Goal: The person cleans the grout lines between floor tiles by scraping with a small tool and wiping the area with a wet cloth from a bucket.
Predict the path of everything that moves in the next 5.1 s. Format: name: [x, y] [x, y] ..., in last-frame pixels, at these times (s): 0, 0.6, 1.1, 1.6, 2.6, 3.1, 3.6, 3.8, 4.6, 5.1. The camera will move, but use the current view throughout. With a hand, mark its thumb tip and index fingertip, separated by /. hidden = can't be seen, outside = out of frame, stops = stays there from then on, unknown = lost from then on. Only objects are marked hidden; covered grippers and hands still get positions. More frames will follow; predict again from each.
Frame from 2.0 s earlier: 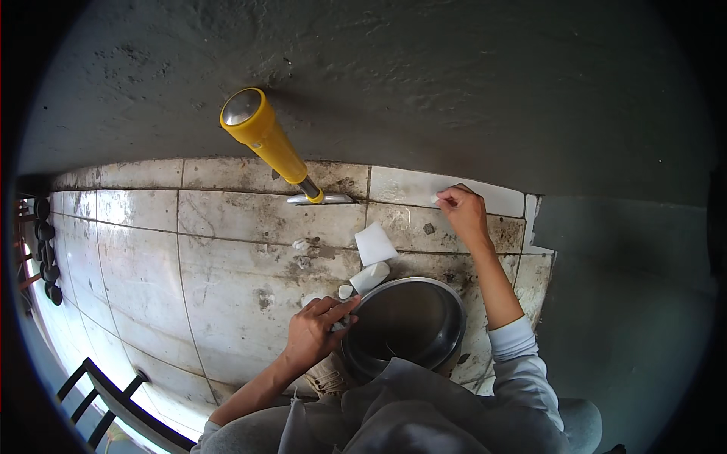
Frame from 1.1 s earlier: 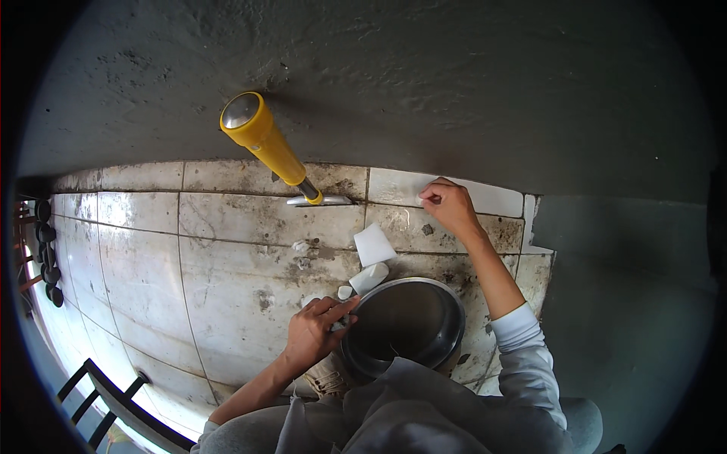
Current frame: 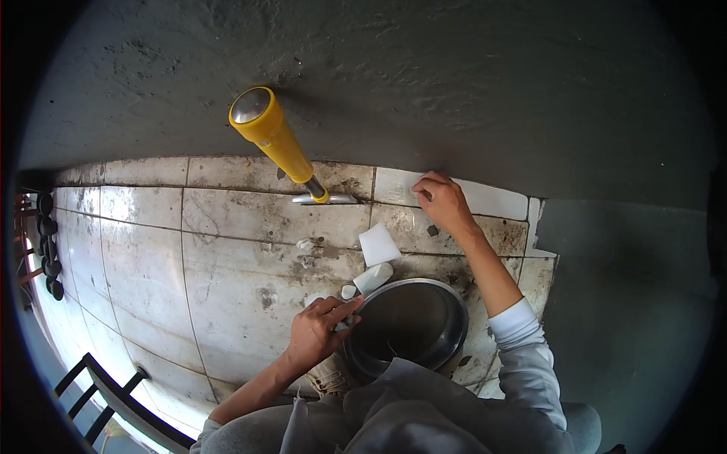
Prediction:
small white sponge piece: [416, 194] [401, 201] [395, 200] [391, 200] [379, 199] [379, 198] [446, 199] [446, 196] [434, 199] [433, 200]
right hand: [419, 197]/[415, 195] [411, 198]/[407, 196] [402, 197]/[399, 195] [400, 195]/[394, 194] [385, 191]/[381, 189] [388, 192]/[384, 188] [449, 202]/[448, 193] [445, 200]/[442, 192] stops

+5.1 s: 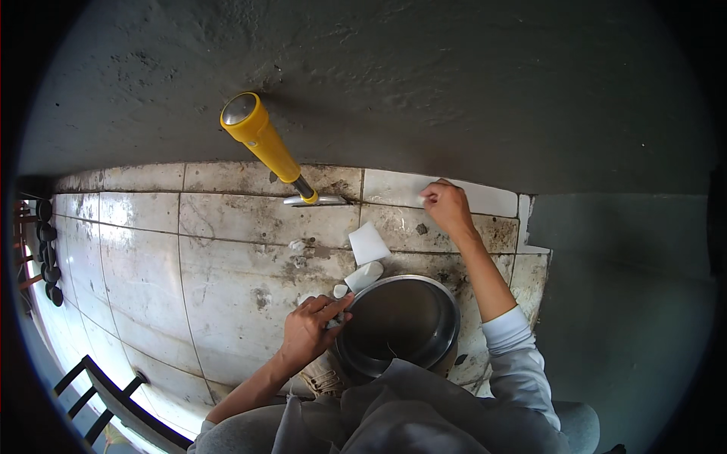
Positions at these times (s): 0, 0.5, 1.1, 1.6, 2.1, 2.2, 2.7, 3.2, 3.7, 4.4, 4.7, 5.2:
small white sponge piece: [421, 200] [422, 195] [396, 199] [399, 201] [391, 199] [399, 193] [408, 208] [395, 261] [383, 303] [407, 306] [420, 294] [439, 194]
small gray scraping tool: [334, 321] [334, 321] [333, 321] [334, 321] [334, 321] [335, 321] [334, 320] [332, 311] [329, 311] [328, 311] [326, 306] [324, 313]
right hand: [431, 198]/[426, 193] [426, 198]/[423, 192] [403, 201]/[398, 197] [405, 202]/[400, 197] [398, 199]/[392, 197] [403, 193]/[398, 190] [415, 216]/[410, 210] [416, 332]/[405, 329] [394, 318]/[387, 310] [415, 311]/[404, 298] [426, 300]/[421, 286] [440, 198]/[444, 195]

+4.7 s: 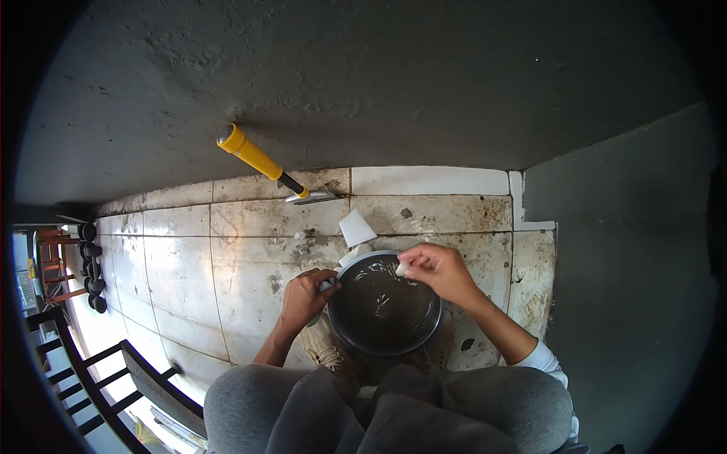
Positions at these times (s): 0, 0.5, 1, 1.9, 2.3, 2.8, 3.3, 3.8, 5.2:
small white sponge piece: [402, 269] [427, 182] [403, 186] [420, 184] [417, 186] [400, 189] [386, 189] [379, 190] [387, 190]
left hand: [338, 286]/[335, 275] [336, 294]/[327, 290] stops
right hand: [407, 274]/[402, 262] [428, 186]/[432, 183] [409, 187]/[408, 186] [424, 185]/[425, 183] [420, 191]/[419, 184] [406, 192]/[402, 188] [394, 191]/[389, 189] stops

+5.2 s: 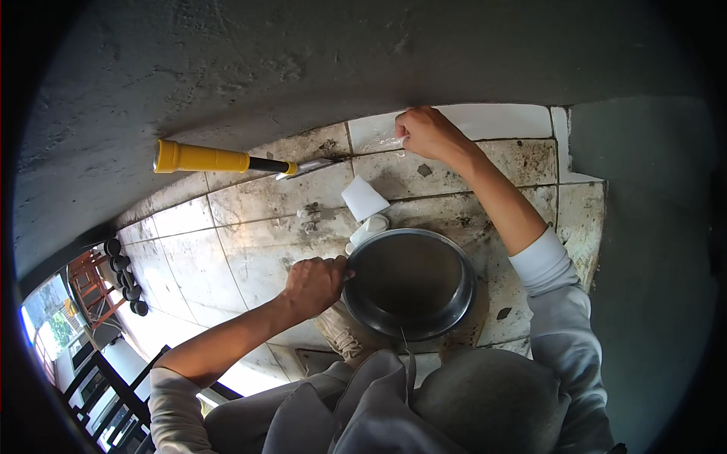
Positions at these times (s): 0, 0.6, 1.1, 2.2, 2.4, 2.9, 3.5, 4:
small white sponge piece: [401, 140] hidden hidden hidden [375, 147] [384, 145] [377, 145] [390, 145]
left hand: [350, 275]/[338, 271] [353, 272]/[338, 270] [352, 270]/[336, 266] [362, 273]/[348, 265] [361, 275]/[349, 266] [361, 275]/[350, 267] stops
right hand: [405, 142]/[400, 138] [380, 144]/[375, 141] [375, 139]/[369, 137] [378, 147]/[374, 144] [380, 148]/[376, 145] [387, 147]/[383, 142] [382, 147]/[380, 144] [393, 145]/[390, 143]

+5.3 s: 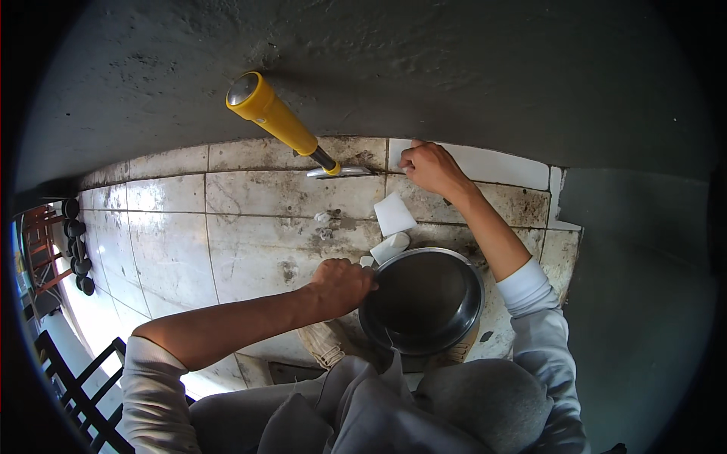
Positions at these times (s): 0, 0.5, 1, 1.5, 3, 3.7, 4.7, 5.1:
small white sponge piece: [403, 169] [425, 166] [431, 156] [418, 151] [396, 146] hidden hidden hidden
right hand: [409, 170]/[405, 168] [433, 165]/[427, 159] [434, 161]/[432, 155] [423, 158]/[418, 152] [408, 163]/[399, 156] stops

